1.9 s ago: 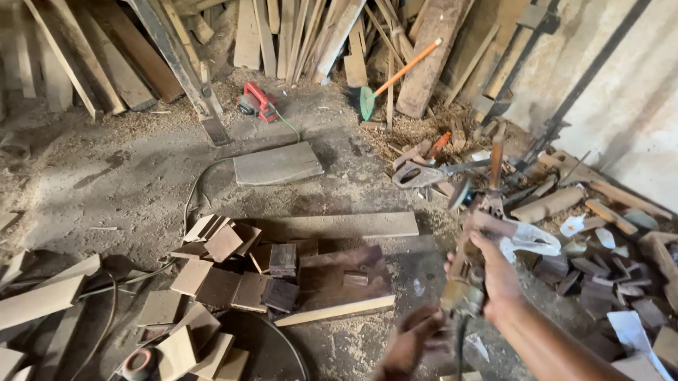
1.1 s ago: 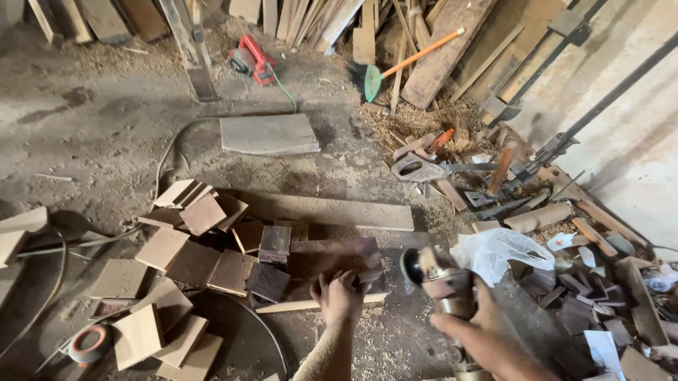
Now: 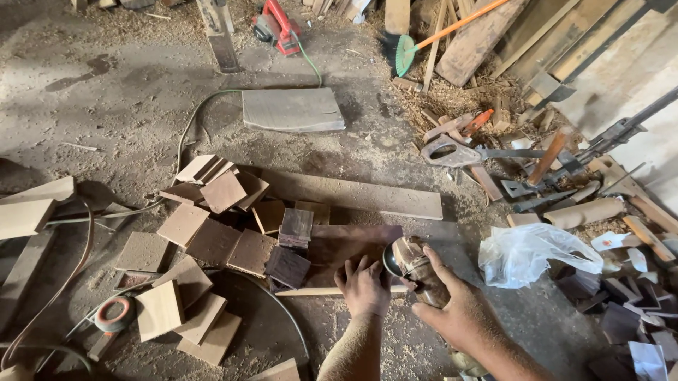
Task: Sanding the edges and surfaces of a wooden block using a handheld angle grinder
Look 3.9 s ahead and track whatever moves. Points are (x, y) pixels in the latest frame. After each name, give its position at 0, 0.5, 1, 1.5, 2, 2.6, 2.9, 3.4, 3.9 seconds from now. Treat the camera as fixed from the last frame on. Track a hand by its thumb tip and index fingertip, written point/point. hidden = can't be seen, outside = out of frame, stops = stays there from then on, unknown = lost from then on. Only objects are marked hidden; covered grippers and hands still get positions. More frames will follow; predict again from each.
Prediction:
angle grinder: (430, 288) (452, 278) (435, 284) (474, 291) (438, 286) (432, 283) (448, 275) (433, 280) (460, 276)
right hand: (419, 310)/(427, 248) (435, 297)/(453, 240) (422, 303)/(434, 240) (455, 312)/(480, 252) (425, 307)/(435, 243) (418, 303)/(427, 240) (433, 293)/(444, 232) (421, 303)/(427, 240) (445, 294)/(460, 234)

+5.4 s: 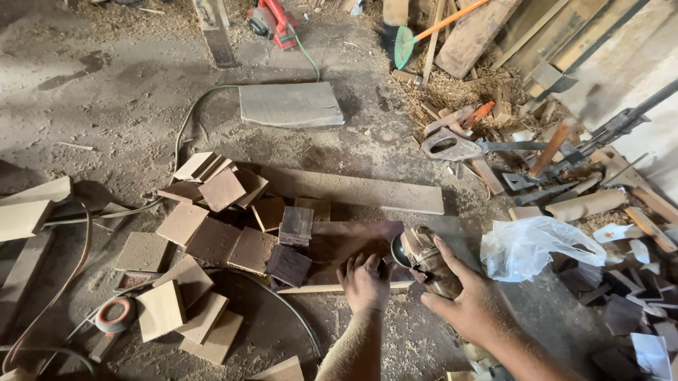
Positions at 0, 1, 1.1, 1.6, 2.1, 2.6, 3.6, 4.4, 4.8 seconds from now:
angle grinder: (442, 278) (443, 268) (450, 266) (431, 276) (472, 272) (466, 275) (447, 269) (470, 267) (489, 284)
left hand: (397, 265)/(385, 261) (390, 262)/(382, 260) (388, 262)/(382, 263) (393, 264)/(379, 257) (400, 263)/(379, 258) (396, 262)/(389, 259) (389, 266)/(385, 261) (393, 264)/(383, 256) (393, 256)/(374, 250)
right hand: (426, 301)/(438, 236) (427, 286)/(442, 227) (435, 283)/(448, 227) (416, 296)/(425, 233) (452, 285)/(476, 228) (447, 294)/(464, 234) (430, 288)/(444, 225) (452, 279)/(476, 224) (466, 299)/(492, 241)

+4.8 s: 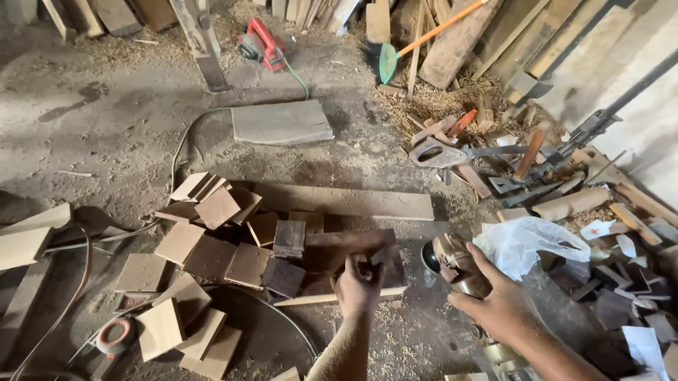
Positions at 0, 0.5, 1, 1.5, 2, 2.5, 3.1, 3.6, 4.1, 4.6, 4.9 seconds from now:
angle grinder: (474, 284) (475, 294) (467, 298) (440, 287) (411, 281) (399, 279) (397, 278) (401, 280) (395, 278) (440, 283) (463, 293)
left hand: (383, 263)/(366, 259) (372, 263)/(368, 256) (374, 268)/(353, 260) (376, 291)/(371, 274) (375, 310)/(366, 278) (374, 316)/(369, 281) (372, 318)/(368, 281) (372, 318)/(368, 279) (376, 317)/(370, 283) (377, 301)/(371, 275) (373, 269)/(371, 262)
right hand: (452, 300)/(474, 242) (456, 310)/(478, 252) (446, 316)/(467, 255) (420, 301)/(447, 246) (397, 295)/(414, 243) (385, 294)/(404, 242) (386, 293)/(401, 241) (389, 297)/(405, 242) (383, 293)/(398, 242) (423, 291)/(448, 242) (445, 311)/(469, 259)

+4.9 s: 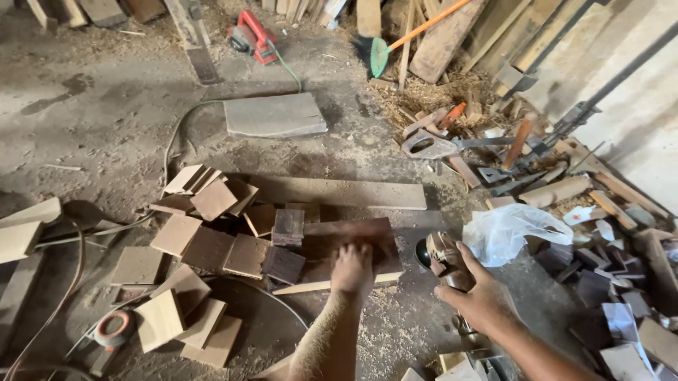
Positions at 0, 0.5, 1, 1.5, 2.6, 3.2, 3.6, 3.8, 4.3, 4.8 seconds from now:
angle grinder: (458, 276) (455, 278) (420, 261) (404, 259) (421, 264) (476, 282) (460, 272) (438, 264) (405, 257) (400, 256)
small dark wooden block: (355, 249) (354, 251) (370, 256) (366, 258) (371, 255) (359, 238) (362, 252) stops
left hand: (370, 257)/(367, 251) (374, 268)/(362, 246) (392, 295)/(376, 261) (388, 299)/(376, 261) (388, 300)/(374, 263) (385, 258)/(375, 235) (370, 272)/(379, 255) (385, 281)/(378, 255) (385, 290)/(372, 254) (386, 294)/(369, 256)
right hand: (440, 293)/(462, 244) (436, 293)/(463, 242) (407, 275)/(427, 228) (392, 271)/(412, 225) (407, 277)/(426, 230) (459, 297)/(481, 248) (444, 286)/(468, 240) (420, 273)/(449, 229) (393, 267)/(414, 223) (390, 269)/(405, 221)

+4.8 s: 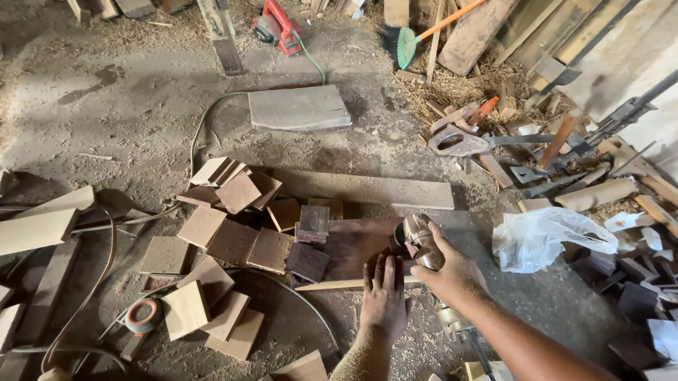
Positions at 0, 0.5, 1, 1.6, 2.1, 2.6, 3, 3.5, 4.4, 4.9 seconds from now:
angle grinder: (430, 259) (422, 261) (444, 262) (494, 277) (478, 274) (444, 262) (434, 261) (429, 257) (432, 255) (477, 266)
left hand: (412, 296)/(396, 257) (411, 300)/(395, 258) (411, 303)/(398, 265) (424, 267)/(384, 229) (429, 278)/(395, 249) (426, 298)/(409, 258) (423, 300)/(403, 261) (424, 307)/(407, 264) (430, 309)/(408, 264) (426, 291)/(410, 257)
right hand: (419, 272)/(436, 222) (410, 272)/(427, 223) (429, 274)/(450, 225) (476, 292)/(503, 242) (459, 283)/(489, 235) (428, 274)/(452, 227) (421, 274)/(439, 224) (417, 270)/(436, 220) (420, 267)/(440, 219) (458, 275)/(485, 229)

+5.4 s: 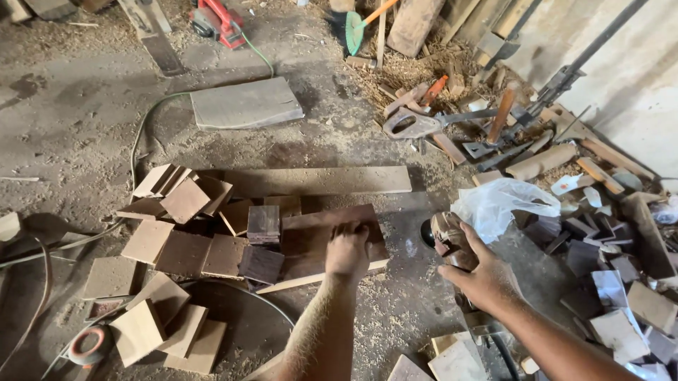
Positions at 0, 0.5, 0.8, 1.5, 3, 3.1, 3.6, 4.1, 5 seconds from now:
angle grinder: (459, 257) (456, 260) (459, 262) (446, 263) (384, 261) stops
small dark wooden block: (351, 229) (351, 230) (349, 232) (347, 250) (337, 258) stops
left hand: (365, 240)/(365, 234) (367, 249)/(364, 236) (370, 246)/(362, 232) (359, 266)/(363, 246) (363, 267)/(338, 248) (363, 267)/(337, 249) (362, 268)/(337, 251) (365, 266)/(338, 248) (365, 268)/(326, 247)
right hand: (444, 273)/(464, 223) (425, 271)/(446, 225) (429, 274)/(450, 227) (423, 277)/(442, 227) (366, 278)/(372, 228) (363, 280)/(369, 231) (368, 280)/(375, 226) stops

